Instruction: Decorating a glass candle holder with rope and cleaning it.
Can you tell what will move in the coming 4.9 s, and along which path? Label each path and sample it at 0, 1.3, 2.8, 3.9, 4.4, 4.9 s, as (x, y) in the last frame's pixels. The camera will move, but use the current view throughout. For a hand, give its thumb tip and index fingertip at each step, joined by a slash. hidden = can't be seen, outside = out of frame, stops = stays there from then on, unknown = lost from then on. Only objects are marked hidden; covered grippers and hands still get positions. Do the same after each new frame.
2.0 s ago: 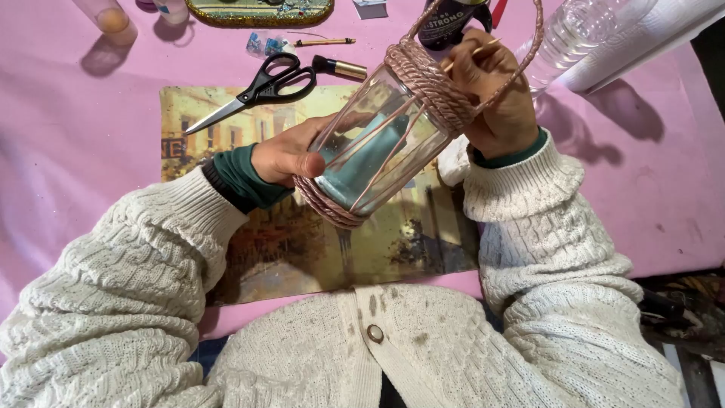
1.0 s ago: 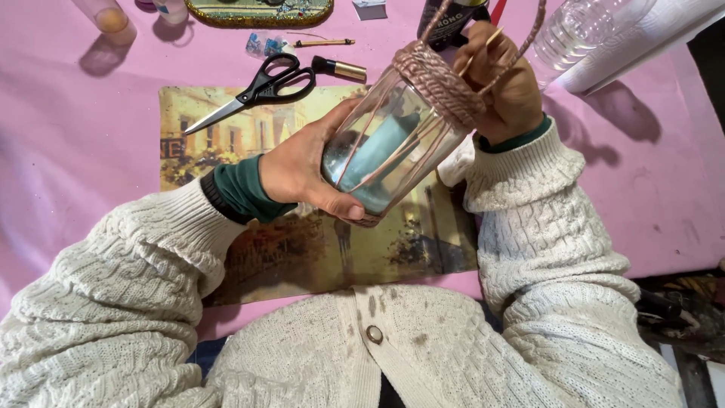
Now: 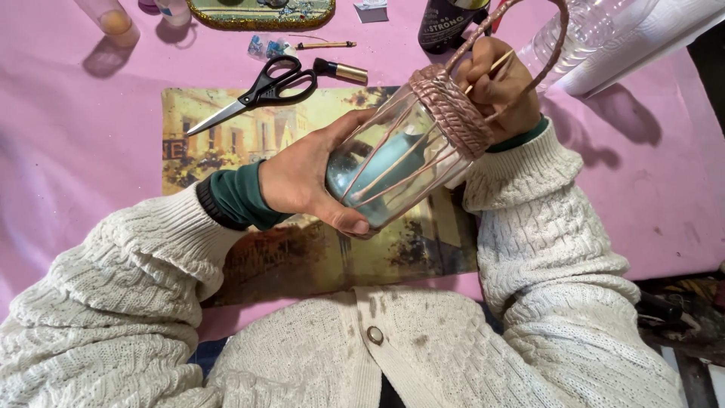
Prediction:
long wooden cotton-tipped stick: (438, 120) (451, 104) (436, 114) (435, 115) (440, 107) (432, 116)
right hand: (481, 88)/(481, 80) (514, 54)/(504, 49) (487, 66)/(485, 64) (485, 71)/(487, 64) (499, 59)/(491, 54) (479, 74)/(476, 72)

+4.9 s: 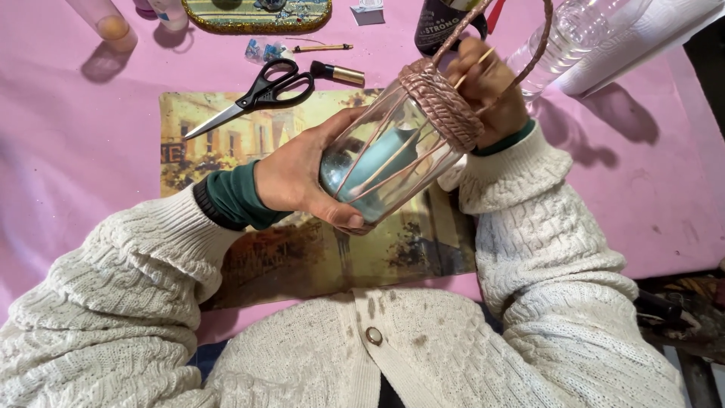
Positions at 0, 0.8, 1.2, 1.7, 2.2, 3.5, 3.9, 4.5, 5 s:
long wooden cotton-tipped stick: (426, 118) (421, 116) (420, 112) (426, 106) (433, 102) (420, 112) (425, 106) (432, 102) (443, 92)
right hand: (472, 76)/(469, 75) (474, 73)/(473, 63) (475, 61)/(471, 67) (483, 56)/(470, 60) (492, 53)/(481, 55) (477, 64)/(466, 66) (485, 64)/(472, 56) (468, 61)/(470, 57) (489, 48)/(480, 55)

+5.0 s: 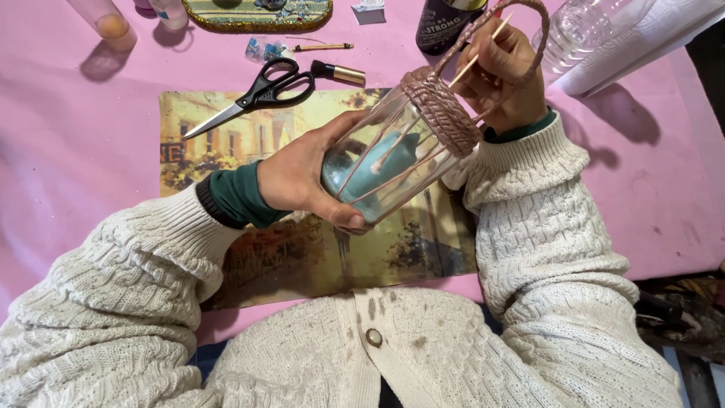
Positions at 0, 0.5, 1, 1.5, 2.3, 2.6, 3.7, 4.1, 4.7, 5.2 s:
long wooden cotton-tipped stick: (444, 92) (431, 106) (430, 109) (433, 106) (424, 114) (427, 111) (420, 115) (427, 109) (429, 110) (443, 96)
right hand: (491, 48)/(481, 55) (479, 62)/(477, 57) (474, 65)/(470, 56) (481, 59)/(473, 60) (476, 62)/(473, 69) (477, 57)/(472, 67) (477, 70)/(474, 68) (486, 58)/(478, 61) (485, 64)/(485, 67) (501, 48)/(495, 62)

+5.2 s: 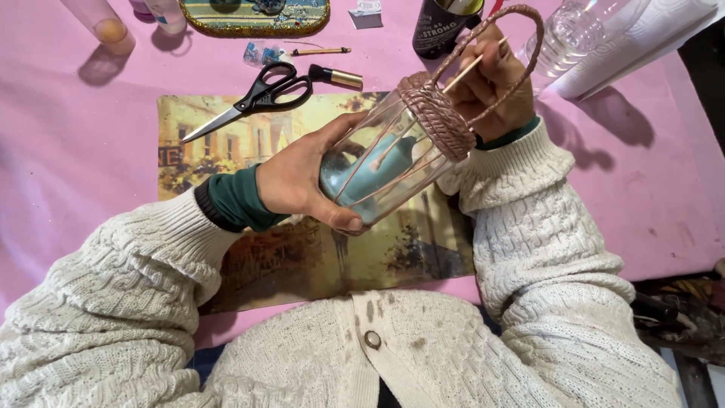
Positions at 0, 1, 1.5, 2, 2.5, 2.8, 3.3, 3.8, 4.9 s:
glass candle jar with pink rope handle: (394, 152) (400, 152) (399, 152) (399, 150) (398, 149) (398, 147) (340, 100) (329, 146) (333, 128)
long wooden cotton-tipped stick: (442, 97) (427, 124) (429, 121) (430, 115) (428, 114) (427, 114) (447, 100) (469, 87) (476, 112)
left hand: (350, 226)/(377, 116) (359, 228)/(375, 110) (359, 231)/(376, 113) (359, 227)/(375, 111) (358, 227)/(373, 109) (360, 223)/(375, 106) (341, 145)/(298, 49) (323, 118)/(293, 90) (303, 126)/(292, 78)
right hand: (498, 50)/(492, 64) (473, 79)/(472, 74) (477, 83)/(477, 76) (480, 81)/(475, 88) (476, 73)/(473, 68) (471, 74)/(473, 70) outside (488, 26)/(473, 31) (491, 43)/(478, 54)

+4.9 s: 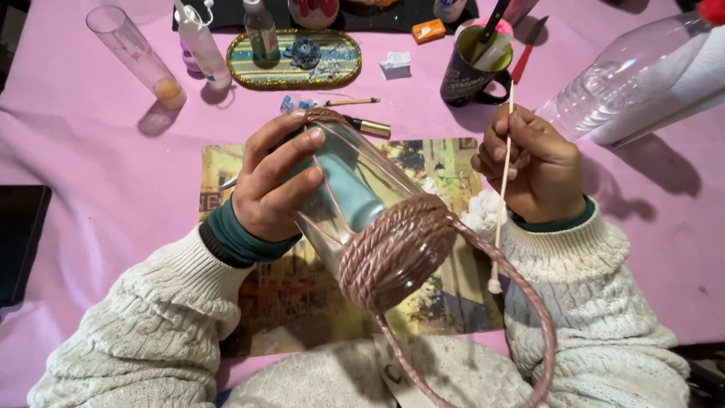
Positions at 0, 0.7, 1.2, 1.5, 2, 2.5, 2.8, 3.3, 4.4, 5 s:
glass candle jar with pink rope handle: (362, 210) (364, 205) (369, 200) (362, 199) (357, 208) (370, 195) (383, 194) (381, 221) (380, 163) (403, 187)
long wooden cotton-tipped stick: (504, 181) (471, 136) hidden hidden hidden (451, 225) (469, 230) hidden (610, 148) (574, 228)
left hand: (335, 206)/(327, 167) (356, 198)/(342, 156) (360, 201)/(344, 151) (358, 199)/(329, 143) (356, 218)/(324, 139) (360, 177)/(335, 130) (373, 179)/(350, 125) (360, 207)/(352, 164) (375, 226)/(344, 119) (382, 228)/(374, 141)
right hand: (519, 117)/(506, 127) (442, 155)/(418, 134) (436, 109)/(440, 128) (456, 128)/(460, 112) (463, 234)/(455, 180) (381, 219)/(402, 149) (387, 216)/(415, 145) (421, 221)/(421, 172) (657, 119)/(604, 146) (549, 252)/(557, 228)

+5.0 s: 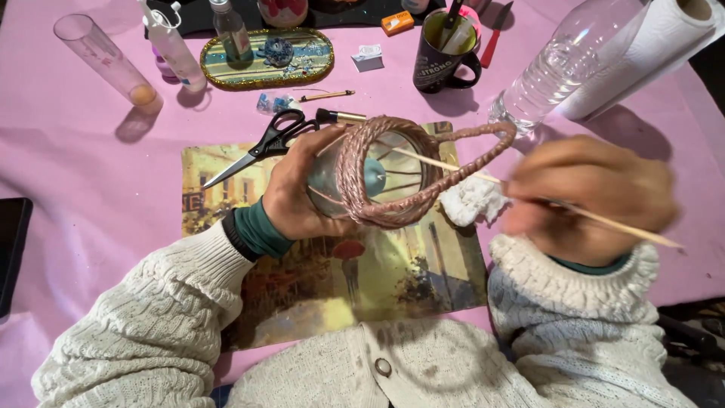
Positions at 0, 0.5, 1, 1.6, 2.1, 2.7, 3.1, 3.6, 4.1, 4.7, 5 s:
glass candle jar with pink rope handle: (372, 172) (372, 164) (371, 164) (375, 188) (378, 214) (378, 216) (377, 213) (375, 206) (373, 200) stops
long wooden cotton-tipped stick: (527, 193) (451, 201) (468, 189) (466, 203) (435, 239) (438, 251) (457, 249) (472, 248) (501, 280) (501, 277) (490, 273)
left hand: (356, 215)/(338, 129) (353, 234)/(342, 132) (350, 235)/(342, 133) (352, 242)/(358, 142) (345, 255)/(361, 158) (350, 250)/(360, 153) (347, 247)/(357, 152) (347, 244)/(355, 149) (342, 238)/(349, 142) stops
right hand: (505, 218)/(512, 195) (442, 220)/(445, 216) (455, 208)/(459, 198) (453, 208)/(455, 200) (415, 229)/(411, 231) (441, 244)/(426, 218) (454, 262)/(456, 255) (475, 253)/(465, 244) (483, 279)/(492, 272) (487, 279)/(491, 266) (481, 283)/(481, 267)

